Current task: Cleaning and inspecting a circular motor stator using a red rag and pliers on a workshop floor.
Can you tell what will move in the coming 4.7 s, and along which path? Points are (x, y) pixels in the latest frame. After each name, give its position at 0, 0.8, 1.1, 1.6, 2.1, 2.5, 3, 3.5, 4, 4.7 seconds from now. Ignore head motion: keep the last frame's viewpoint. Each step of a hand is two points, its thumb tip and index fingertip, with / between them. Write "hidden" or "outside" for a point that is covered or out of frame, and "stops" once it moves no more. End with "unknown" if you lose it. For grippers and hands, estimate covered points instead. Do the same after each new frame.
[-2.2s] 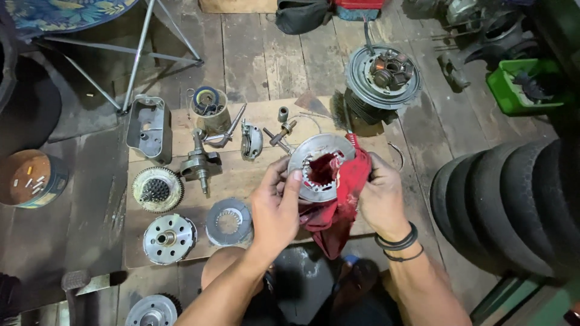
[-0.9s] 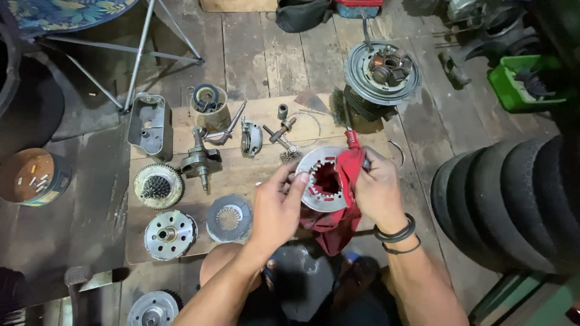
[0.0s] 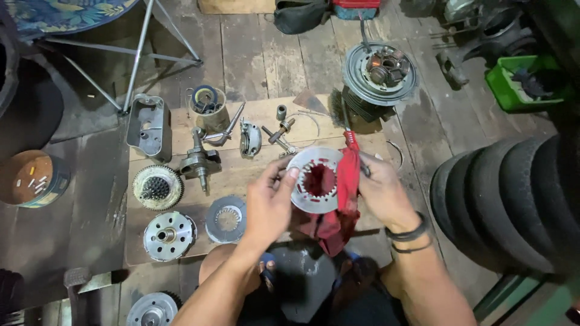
toothed metal clutch plate: (317, 179) (351, 151) (369, 174) (338, 161) (323, 163) (325, 168) (319, 166) (314, 170) (305, 159) (313, 168)
red rag: (336, 208) (351, 202) (352, 202) (355, 201) (338, 198) (339, 203) (333, 200) (327, 204) (320, 192) (329, 203)
left hand: (297, 174)/(301, 160) (325, 192)/(322, 198) (342, 208)/(322, 222) (323, 202)/(328, 194) (292, 187)/(297, 200) (295, 185)/(296, 200) (291, 181)/(297, 192) (280, 179)/(286, 192) (284, 174)/(296, 174) (289, 181)/(296, 190)
right hand: (341, 160)/(338, 177) (373, 142)/(373, 149) (396, 146)/(388, 159) (357, 150)/(355, 150) (345, 153)/(341, 174) (346, 151)/(341, 174) (339, 160)/(337, 162) (335, 168)/(336, 154) (322, 163)/(330, 156) (341, 167)/(330, 187)

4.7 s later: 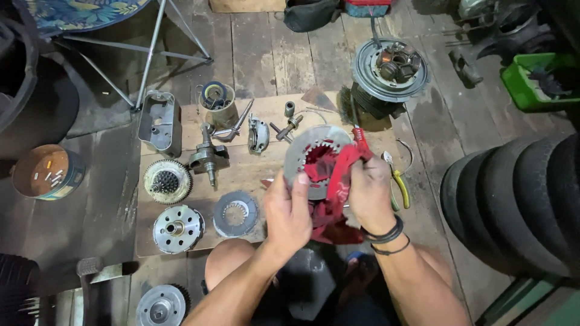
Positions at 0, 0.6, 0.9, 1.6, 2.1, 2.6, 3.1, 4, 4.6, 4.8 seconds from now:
toothed metal clutch plate: (319, 162) (311, 165) (306, 163) (310, 166) (321, 177) (324, 176) (319, 177) (307, 176) (304, 185) (313, 192)
red rag: (335, 197) (329, 201) (327, 199) (333, 199) (342, 205) (344, 209) (342, 211) (351, 189) (337, 205) (332, 197)
left hand: (295, 175)/(302, 184) (288, 168)/(295, 180) (283, 165)/(295, 175) (291, 167)/(299, 180) (298, 171)/(304, 190) (306, 172)/(307, 194) (302, 173)/(304, 191) (284, 159)/(295, 175) (287, 174)/(289, 192) (299, 183)/(290, 205)
right hand: (348, 162)/(336, 182) (326, 175)/(327, 164) (325, 172)/(323, 169) (346, 156)/(342, 175) (335, 171)/(337, 163) (347, 163)/(341, 172) (340, 166)/(342, 176) (357, 159)/(354, 167) (337, 184)/(333, 166) (326, 181)/(331, 178)

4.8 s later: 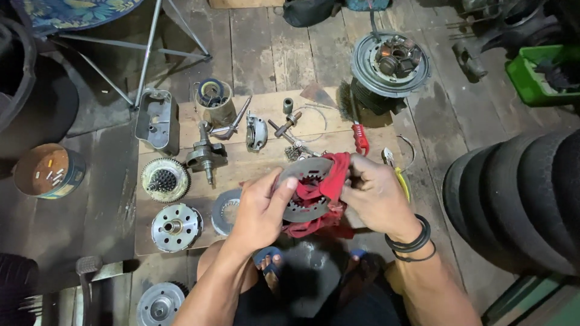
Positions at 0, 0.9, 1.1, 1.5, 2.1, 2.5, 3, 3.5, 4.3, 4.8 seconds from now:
toothed metal clutch plate: (309, 189) (317, 196) (321, 198) (325, 201) (326, 181) (335, 151) (315, 172) (315, 177) (310, 178) (312, 183)
red rag: (328, 195) (334, 215) (337, 207) (343, 211) (326, 223) (320, 204) (322, 207) (319, 206) (317, 216) (317, 215)
left hand: (295, 180)/(285, 203) (303, 184)/(298, 196) (310, 187)/(304, 201) (313, 190)/(304, 208) (294, 166)/(309, 166) (290, 185)/(294, 149) (287, 183)/(291, 173) (280, 173)/(292, 182) (283, 166)/(291, 172) (287, 170)/(295, 175)
right hand: (322, 179)/(327, 175) (334, 182)/(340, 187) (334, 174)/(341, 186) (342, 170)/(341, 190) (356, 160)/(348, 163) (357, 158)/(367, 145) (350, 166)/(345, 188) (338, 173)/(340, 169) (327, 179)/(326, 173) (335, 175)/(337, 182)

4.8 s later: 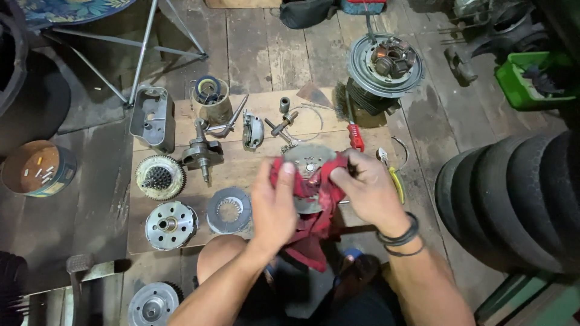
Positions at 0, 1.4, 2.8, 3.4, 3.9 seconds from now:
toothed metal clutch plate: (309, 178) (316, 178) (306, 156) (303, 161) (309, 170)
left hand: (284, 165)/(292, 170) (291, 166)/(298, 174) (280, 153)/(279, 179) (270, 149)/(277, 163) (283, 153)/(287, 163)
right hand: (332, 170)/(334, 177) (343, 153)/(343, 177) (332, 148)/(332, 162) (327, 152)/(331, 175) (333, 155)/(334, 165)

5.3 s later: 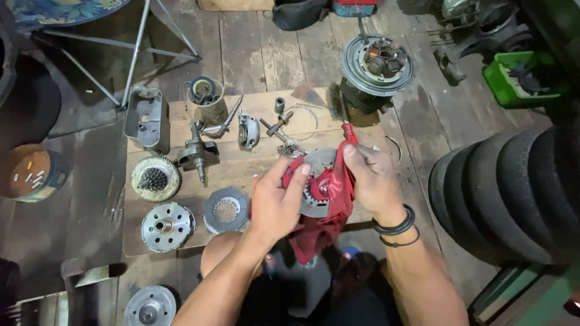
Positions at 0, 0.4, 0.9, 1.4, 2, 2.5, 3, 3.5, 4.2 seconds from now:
toothed metal clutch plate: (319, 183) (307, 170) (309, 168) (306, 158) (403, 163) (339, 206) (280, 138) (306, 155) (324, 180)
red rag: (326, 208) (315, 204) (326, 200) (316, 197) (352, 186) (313, 195) (326, 202) (333, 195) (343, 201)
left hand: (304, 168)/(303, 179) (281, 157)/(285, 171) (278, 152)/(283, 166) (276, 152)/(282, 164) (330, 216)/(334, 202) (323, 198)/(318, 184) (271, 143)/(268, 152) (297, 160)/(292, 167) (311, 174)/(307, 186)
right hand: (349, 149)/(350, 175) (347, 164)/(356, 152) (371, 154)/(363, 152) (335, 172)/(333, 160) (407, 137)/(355, 128) (334, 207)/(327, 186) (353, 178)/(345, 160) (337, 172)/(341, 145) (347, 173)/(345, 152)

